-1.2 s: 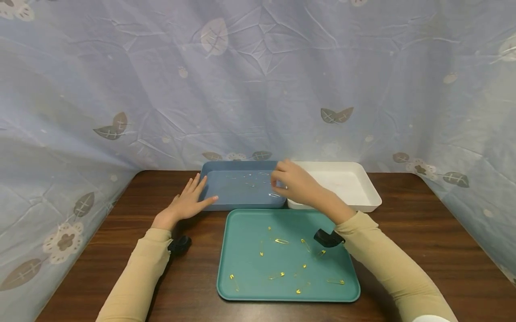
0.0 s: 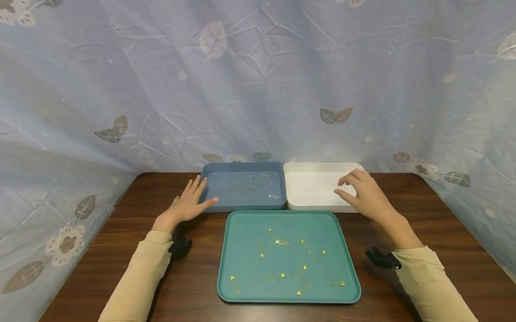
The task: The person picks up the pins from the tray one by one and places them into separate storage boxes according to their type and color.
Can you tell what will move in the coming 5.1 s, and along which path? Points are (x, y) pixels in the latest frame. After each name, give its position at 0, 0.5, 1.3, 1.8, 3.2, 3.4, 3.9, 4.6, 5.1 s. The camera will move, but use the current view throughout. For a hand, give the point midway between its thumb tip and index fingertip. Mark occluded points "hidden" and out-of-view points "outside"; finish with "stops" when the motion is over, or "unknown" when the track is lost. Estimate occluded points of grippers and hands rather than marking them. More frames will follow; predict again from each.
gold safety pin: (262, 250) (262, 250) (262, 250) (262, 250) (262, 250) (261, 250) (257, 254) (257, 241) (267, 220)
right hand: (337, 189) (352, 177) (356, 184) unknown

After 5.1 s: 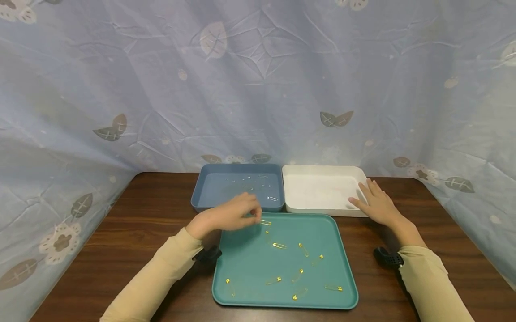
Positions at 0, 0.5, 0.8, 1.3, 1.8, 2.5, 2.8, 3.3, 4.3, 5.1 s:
gold safety pin: (264, 223) (282, 202) (294, 189) (304, 180) (311, 169) (312, 170) (311, 176) (308, 188) stops
left hand: (258, 221) (275, 200) (284, 188) (296, 178) (304, 170) (301, 171) (305, 174) (304, 178) (281, 183) (251, 196)

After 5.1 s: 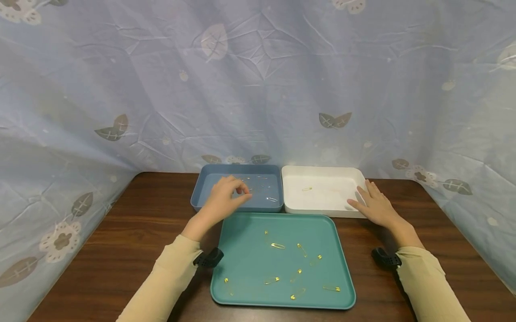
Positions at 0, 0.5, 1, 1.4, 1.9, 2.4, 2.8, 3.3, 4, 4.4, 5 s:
gold safety pin: (229, 286) (229, 286) (229, 286) (229, 286) (229, 286) (233, 284) (233, 285) (238, 279) (250, 253) (264, 238) (285, 216)
left hand: (251, 196) (239, 211) (236, 231) (238, 254) (230, 278) (227, 283) (227, 283) (232, 276) (244, 252) (257, 237) (278, 214)

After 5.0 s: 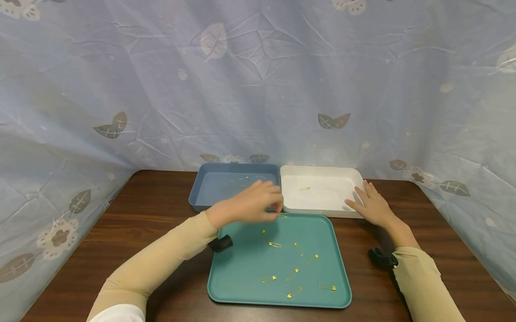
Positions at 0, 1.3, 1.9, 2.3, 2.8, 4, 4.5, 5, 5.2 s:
gold safety pin: (283, 216) (294, 174) (293, 175) (294, 179) stops
left hand: (275, 214) (294, 167) (294, 168) (296, 169) (297, 172) (285, 186) (279, 200) (273, 214) (271, 219)

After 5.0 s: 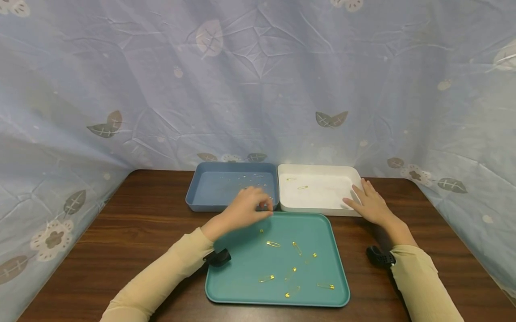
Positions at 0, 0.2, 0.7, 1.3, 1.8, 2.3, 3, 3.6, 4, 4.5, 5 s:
gold safety pin: (262, 234) (262, 234) (263, 234) (265, 234) (265, 234) (265, 226) (274, 214) (290, 198) (299, 191) (306, 183) hidden
left hand: (271, 213) (269, 218) (264, 231) (260, 232) (258, 233) (260, 227) (267, 214) (284, 200) (293, 190) (302, 182) (305, 174)

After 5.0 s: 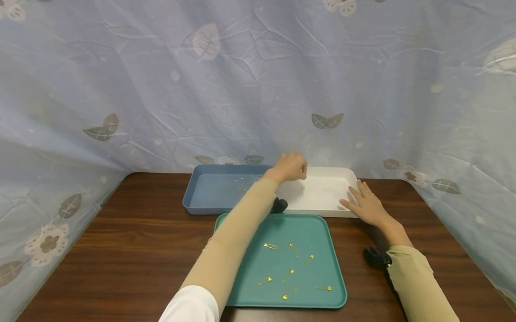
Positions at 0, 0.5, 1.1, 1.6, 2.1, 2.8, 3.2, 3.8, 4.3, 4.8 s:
left hand: (302, 176) (304, 174) (306, 171) (307, 170) (306, 171) (301, 174) (296, 181) (283, 198) (278, 216) (271, 232)

